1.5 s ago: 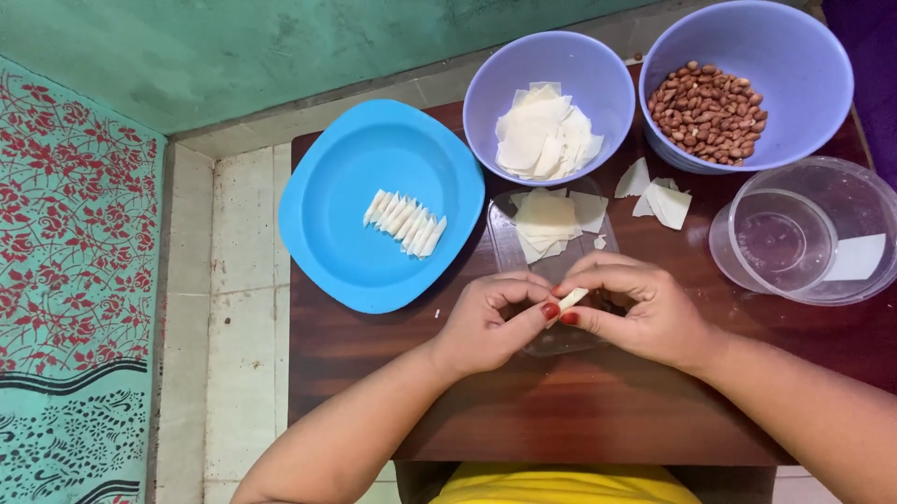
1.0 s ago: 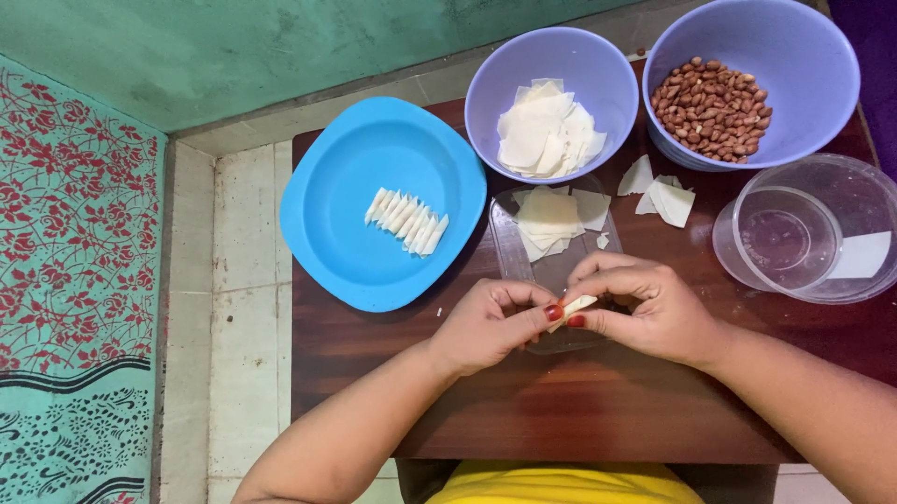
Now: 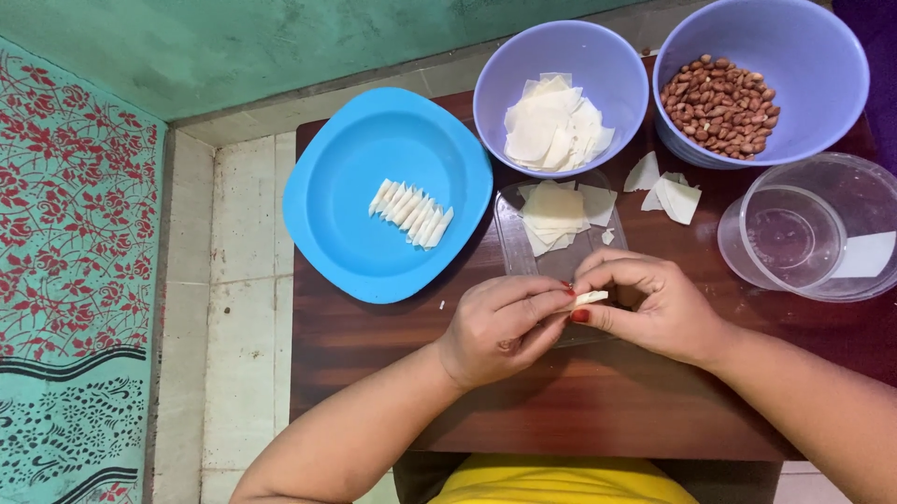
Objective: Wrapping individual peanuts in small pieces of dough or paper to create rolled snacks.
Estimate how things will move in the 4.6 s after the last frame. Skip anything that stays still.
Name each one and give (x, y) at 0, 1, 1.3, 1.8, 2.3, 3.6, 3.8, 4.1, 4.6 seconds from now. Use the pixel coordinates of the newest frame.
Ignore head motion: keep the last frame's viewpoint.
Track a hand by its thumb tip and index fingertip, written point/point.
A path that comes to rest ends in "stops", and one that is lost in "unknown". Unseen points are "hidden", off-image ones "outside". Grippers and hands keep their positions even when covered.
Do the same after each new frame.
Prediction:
rolled white dough snack: (583, 300) (551, 307) hidden hidden hidden (374, 185) stops
left hand: (566, 307)/(572, 298) (553, 316)/(555, 299) (560, 309)/(564, 294) (556, 308)/(555, 296) (556, 310)/(557, 298) (361, 195)/(365, 185) stops
right hand: (571, 318)/(572, 307) (578, 306)/(566, 303) stops

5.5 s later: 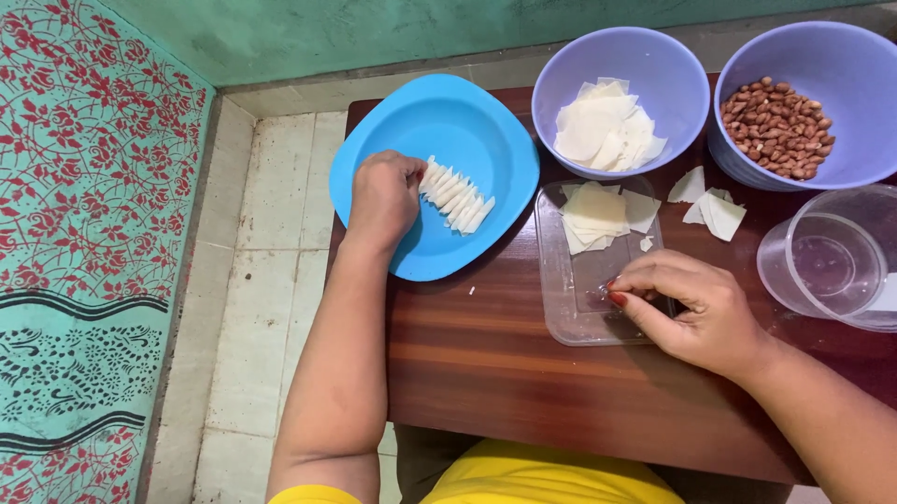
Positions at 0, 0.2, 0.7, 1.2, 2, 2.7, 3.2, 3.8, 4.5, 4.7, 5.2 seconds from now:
thin square dough wrapper: hidden hidden hidden hidden hidden hidden hidden (599, 206) (602, 208) (589, 232) (601, 274)
left hand: (415, 178)/(423, 167) (414, 178)/(420, 163) (406, 179)/(416, 159) (407, 179)/(414, 160) (409, 177)/(421, 165) (401, 174)/(414, 147) (417, 151)/(414, 120) (430, 149)/(437, 123) (437, 163)/(449, 143) (500, 198)/(508, 180) (567, 268)/(572, 254)
right hand: (626, 301)/(618, 292) (628, 301)/(620, 291) (628, 302)/(620, 292) (630, 299)/(622, 290) (631, 299)/(621, 288) (646, 289)/(631, 275) (666, 256)/(651, 238) (627, 254)/(612, 235) (639, 254)/(624, 232) (631, 269)/(613, 251) (644, 290)/(628, 284)

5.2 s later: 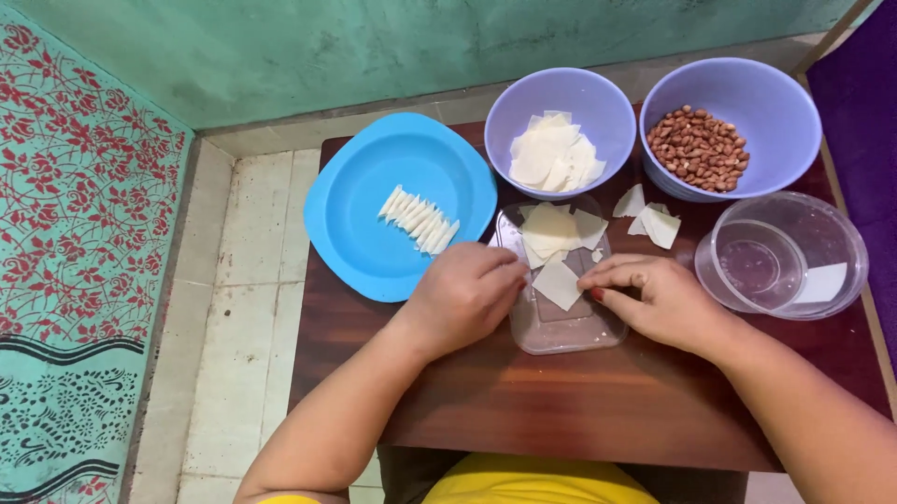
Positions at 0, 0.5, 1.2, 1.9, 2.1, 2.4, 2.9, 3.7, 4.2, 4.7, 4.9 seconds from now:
left hand: (522, 278)/(526, 266) (583, 319)/(577, 297) (573, 330)/(567, 303) (571, 326)/(563, 298) (569, 325)/(565, 296) (568, 322)/(561, 307) (568, 322)/(567, 299) (566, 324)/(562, 296) (560, 320)/(566, 302) (571, 325)/(571, 302) (570, 325)/(565, 296)
right hand: (600, 297)/(585, 293) (616, 278)/(599, 272) (752, 123)/(735, 108) (707, 127)/(692, 125) (716, 130)/(701, 128) (727, 136)/(707, 122) (584, 298)/(572, 283) (591, 309)/(570, 291) (590, 305)/(572, 284) stops

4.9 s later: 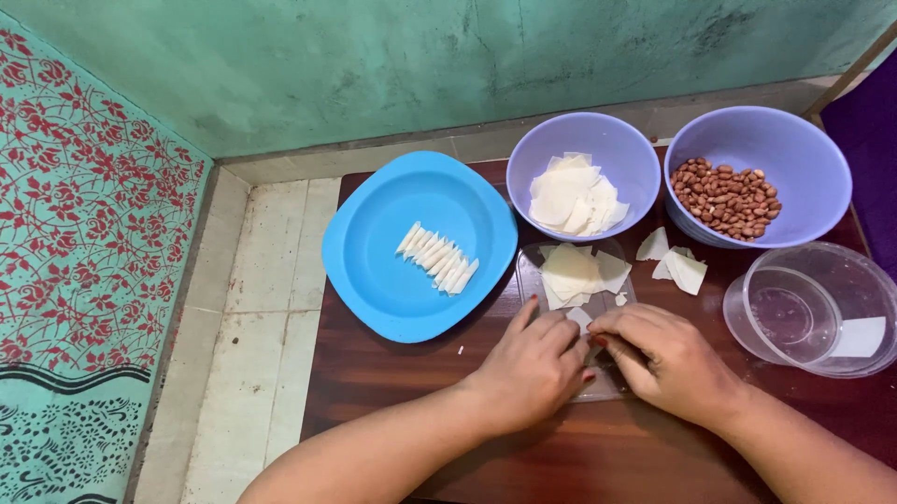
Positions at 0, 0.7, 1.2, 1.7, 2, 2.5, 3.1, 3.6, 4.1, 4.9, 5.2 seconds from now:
reddish-brown peanut: hidden (596, 337) (591, 344) hidden hidden hidden hidden (587, 355) (588, 356) (584, 354) (579, 359)
left hand: (591, 372)/(586, 342) (578, 364)/(577, 352) (586, 367)/(578, 351) (580, 368)/(580, 344) (583, 361)/(578, 346) (581, 348)/(577, 343) (585, 348)/(578, 340) (574, 350)/(577, 347) (573, 353)/(574, 350) (572, 372)/(569, 355) (571, 369)/(566, 354)
right hand: (610, 347)/(597, 330) (611, 342)/(599, 325) (598, 342)/(592, 339) (594, 349)/(596, 349) (596, 349)/(592, 349) (597, 357)/(596, 350) (593, 344)/(596, 344) (595, 357)/(600, 357) (601, 357)/(609, 357) (593, 351)/(602, 350) (590, 356)/(601, 359)

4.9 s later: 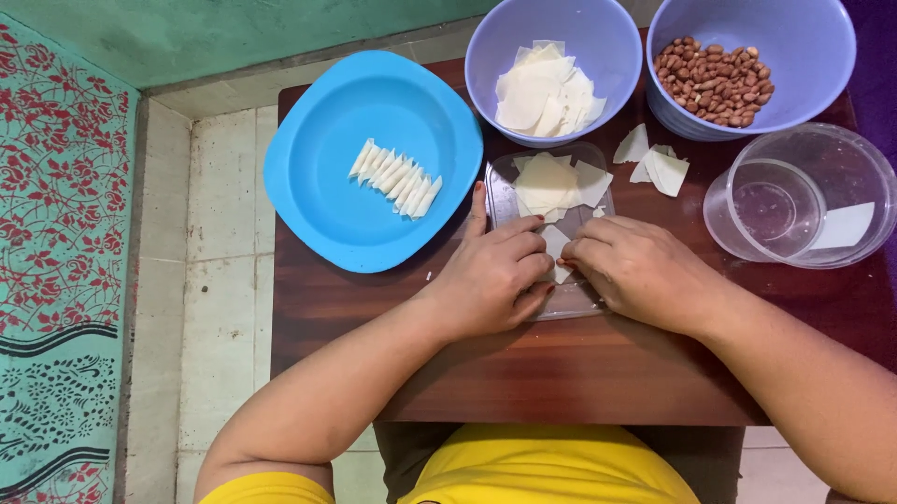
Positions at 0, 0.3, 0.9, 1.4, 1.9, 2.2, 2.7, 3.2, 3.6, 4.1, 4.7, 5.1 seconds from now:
left hand: (550, 282)/(546, 265) (548, 280)/(543, 265) (553, 278)/(547, 267) (549, 268)/(552, 254) (547, 268)/(546, 262) (548, 263)/(549, 258) (546, 270)/(549, 260) (550, 272)/(547, 264) (547, 271)/(545, 268) (545, 266)/(543, 261) (542, 261)/(545, 256) (545, 275)/(542, 265)

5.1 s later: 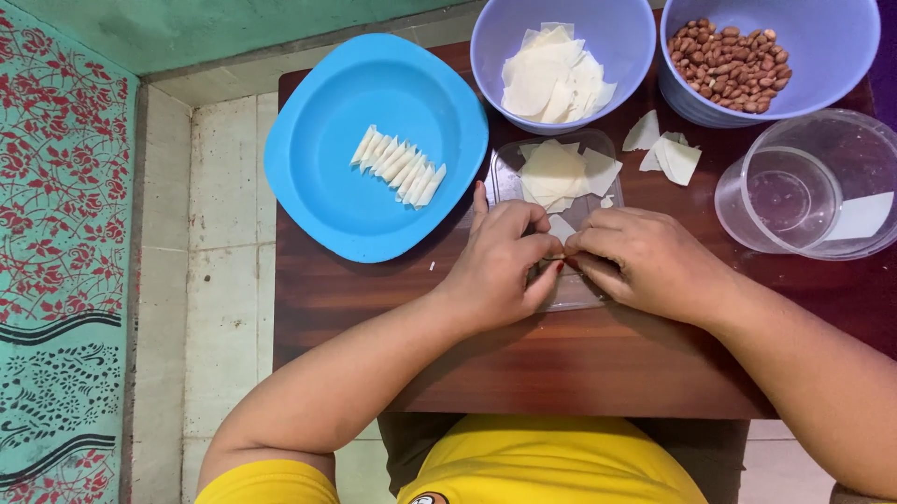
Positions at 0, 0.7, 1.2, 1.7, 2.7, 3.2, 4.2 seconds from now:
left hand: (555, 264)/(552, 254) (556, 250)/(553, 246) (553, 246)/(551, 242) (559, 248)/(554, 241) (558, 243)/(556, 236) (561, 251)/(556, 243) (560, 240)/(553, 235)

